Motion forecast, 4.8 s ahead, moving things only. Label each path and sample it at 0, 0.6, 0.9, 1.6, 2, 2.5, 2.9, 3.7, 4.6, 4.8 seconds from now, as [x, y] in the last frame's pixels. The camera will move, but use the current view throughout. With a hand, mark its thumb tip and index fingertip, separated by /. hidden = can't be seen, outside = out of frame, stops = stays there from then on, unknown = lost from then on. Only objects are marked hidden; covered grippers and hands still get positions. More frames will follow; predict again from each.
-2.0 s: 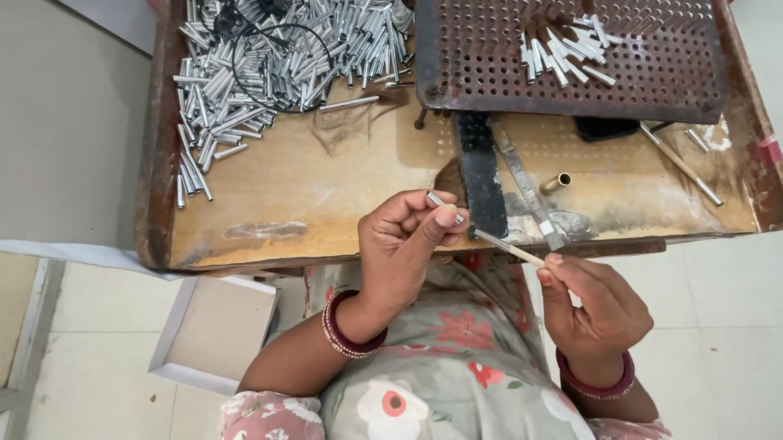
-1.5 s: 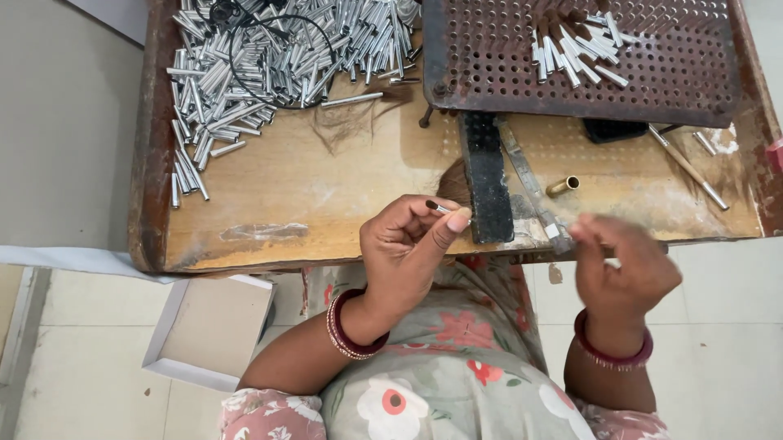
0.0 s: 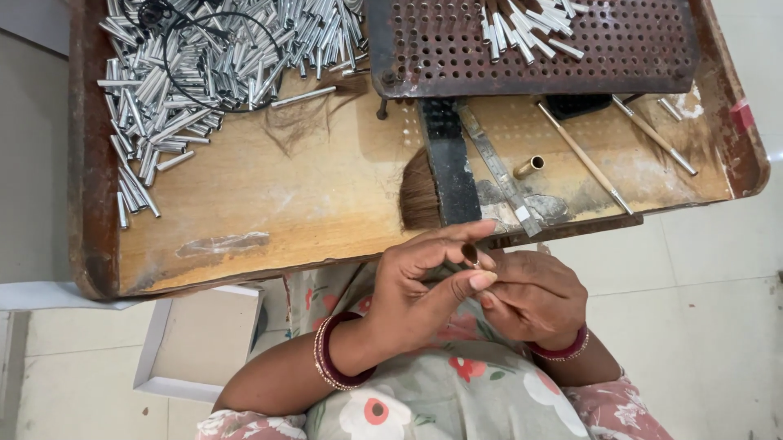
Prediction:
silver ferrule with brown bristles: [475, 260] [550, 242] [535, 240] [502, 254] hidden hidden hidden hidden hidden hidden
tuft of brown bristles: hidden hidden hidden hidden hidden hidden hidden [464, 237] [568, 170] [559, 170]
left hand: [485, 279]/[485, 275] [512, 305]/[505, 281] [505, 290]/[491, 271] [496, 262]/[507, 259] [428, 217]/[412, 160] [461, 259]/[423, 165] [392, 227]/[366, 185] [426, 246]/[418, 226] [523, 211]/[514, 135] [541, 195]/[561, 116]
right hand: [480, 287]/[491, 279] [563, 256]/[564, 248] [547, 252]/[545, 244] [505, 294]/[510, 268] [558, 69]/[575, 60] [477, 225]/[481, 211] [433, 234]/[433, 222] [475, 242]/[483, 235] [581, 168]/[578, 173] [571, 165]/[570, 168]

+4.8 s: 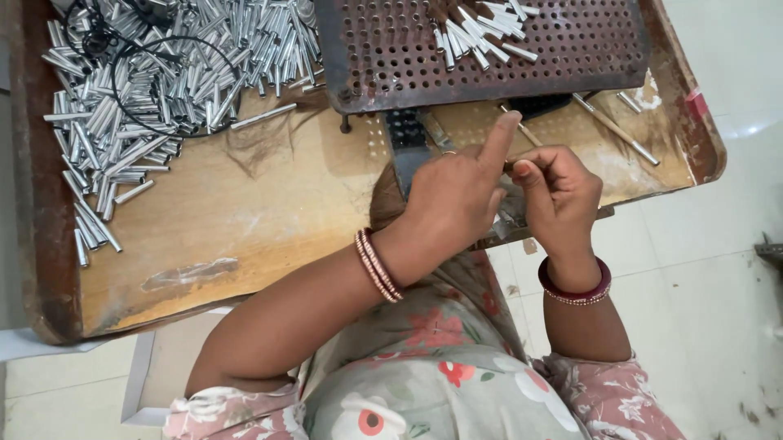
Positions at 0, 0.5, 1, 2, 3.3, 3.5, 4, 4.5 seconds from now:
short brass tube: [492, 173] [495, 176] [498, 179] [512, 185] [496, 180] stops
tuft of brown bristles: [511, 166] hidden hidden hidden [514, 227] [501, 239] [476, 247] hidden
left hand: [496, 194]/[505, 114] [487, 190]/[511, 120] [419, 209]/[403, 194] [356, 205]/[344, 200] [472, 237]/[469, 209] [488, 246]/[483, 236] [473, 250]/[472, 256] [276, 133]/[281, 115]
right hand: [522, 161]/[522, 163] [502, 190]/[512, 162] [483, 190]/[498, 172] [487, 187]/[508, 178] [549, 225]/[534, 219] [531, 242]/[517, 237] [474, 258]/[486, 239] [529, 235]/[530, 224]

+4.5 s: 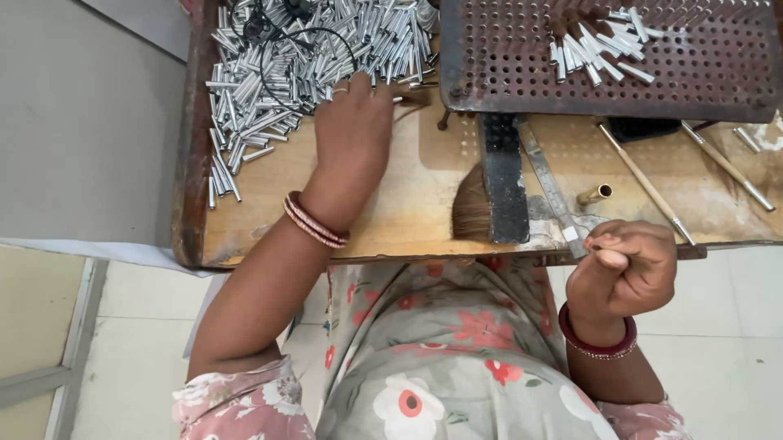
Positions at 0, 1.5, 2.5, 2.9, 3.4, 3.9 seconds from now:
long tapered silver tube: hidden [542, 251] [515, 255] [511, 256] [465, 191] [394, 95]
silver ferrule: hidden hidden hidden hidden [574, 246] [482, 206]
left hand: [377, 117]/[384, 102] [509, 257]/[523, 245] [507, 263]/[509, 250] [513, 270]/[515, 252] [455, 213]/[462, 204] [490, 221]/[493, 209]
right hand: [613, 247]/[613, 238] [572, 262]/[564, 255] [549, 306]/[572, 249] [538, 345]/[560, 236] [586, 250]/[584, 238] [629, 182]/[644, 170]

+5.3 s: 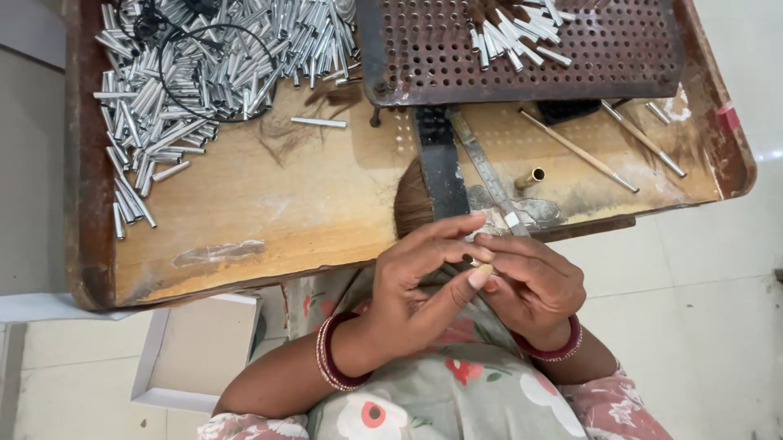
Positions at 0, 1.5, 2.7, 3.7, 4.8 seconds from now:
silver ferrule: [475, 262] [499, 273] [553, 70] hidden hidden
left hand: [481, 274]/[482, 258] [500, 289]/[496, 275] [405, 207]/[400, 172] [387, 238]/[376, 204] [463, 246]/[455, 255]
right hand: [479, 274]/[489, 254] [503, 296]/[520, 278] [564, 116]/[569, 101] [421, 225]/[433, 228] [471, 255]/[484, 240]

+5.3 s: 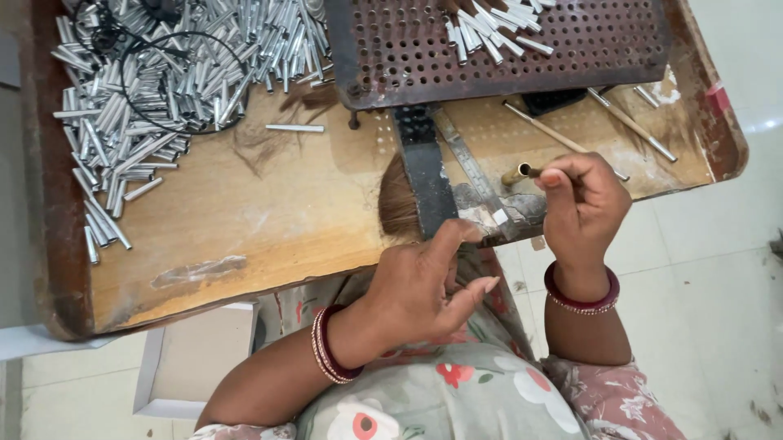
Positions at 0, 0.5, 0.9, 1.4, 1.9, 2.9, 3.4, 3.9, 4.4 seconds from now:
tuft of brown bristles: [535, 172] [529, 167] [530, 156] hidden hidden [528, 163] [516, 227] [487, 238] [487, 243]
left hand: [483, 264]/[471, 246] [513, 208]/[528, 121] [442, 201]/[405, 144] [373, 238]/[365, 163] [361, 187]/[349, 182] [389, 204]/[377, 192] [500, 232]/[498, 227] [480, 238]/[482, 249] [305, 124]/[315, 101]
right hand: [552, 170]/[552, 178] [532, 165]/[541, 163] [510, 213]/[559, 136] [508, 174]/[517, 161] [502, 179]/[523, 169] [535, 156]/[541, 162] [542, 227]/[528, 225] [485, 241]/[500, 229] [547, 230]/[551, 216]

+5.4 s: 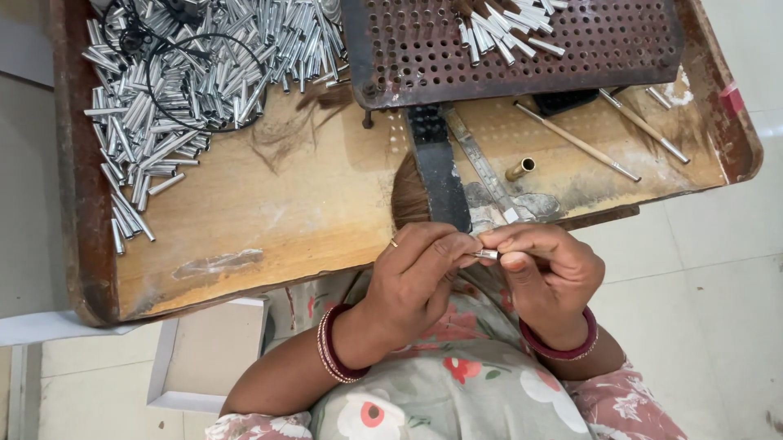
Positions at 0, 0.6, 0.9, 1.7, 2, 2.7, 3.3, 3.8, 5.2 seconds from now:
wooden rod with metal tips: [576, 142] [576, 142] [576, 142] [576, 142] [576, 142] [576, 142] [569, 145] [505, 204] [570, 142]
long tapered silver tube: [481, 253] [498, 250] [528, 229] [389, 205] [347, 198] [251, 141] stops
tuft of brown bristles: [500, 254] [516, 246] [525, 232] hidden hidden hidden hidden hidden hidden
silver ferrule: hidden hidden hidden hidden [518, 201] [444, 234] [438, 181] [428, 173] [493, 237]
left hand: [451, 259]/[470, 238] [450, 249]/[470, 234] [483, 235]/[488, 222] [495, 233]/[499, 218] [368, 200]/[360, 181] [440, 239]/[447, 230] [438, 187]/[438, 179] [423, 178]/[422, 177] [474, 216]/[479, 216]
right hand: [511, 255]/[509, 243] [541, 280]/[542, 215] [555, 301]/[564, 198] [498, 237]/[512, 215] [534, 201]/[537, 194] [460, 242]/[469, 231] [561, 156]/[578, 137] [521, 223]/[532, 212] [494, 250]/[502, 236]

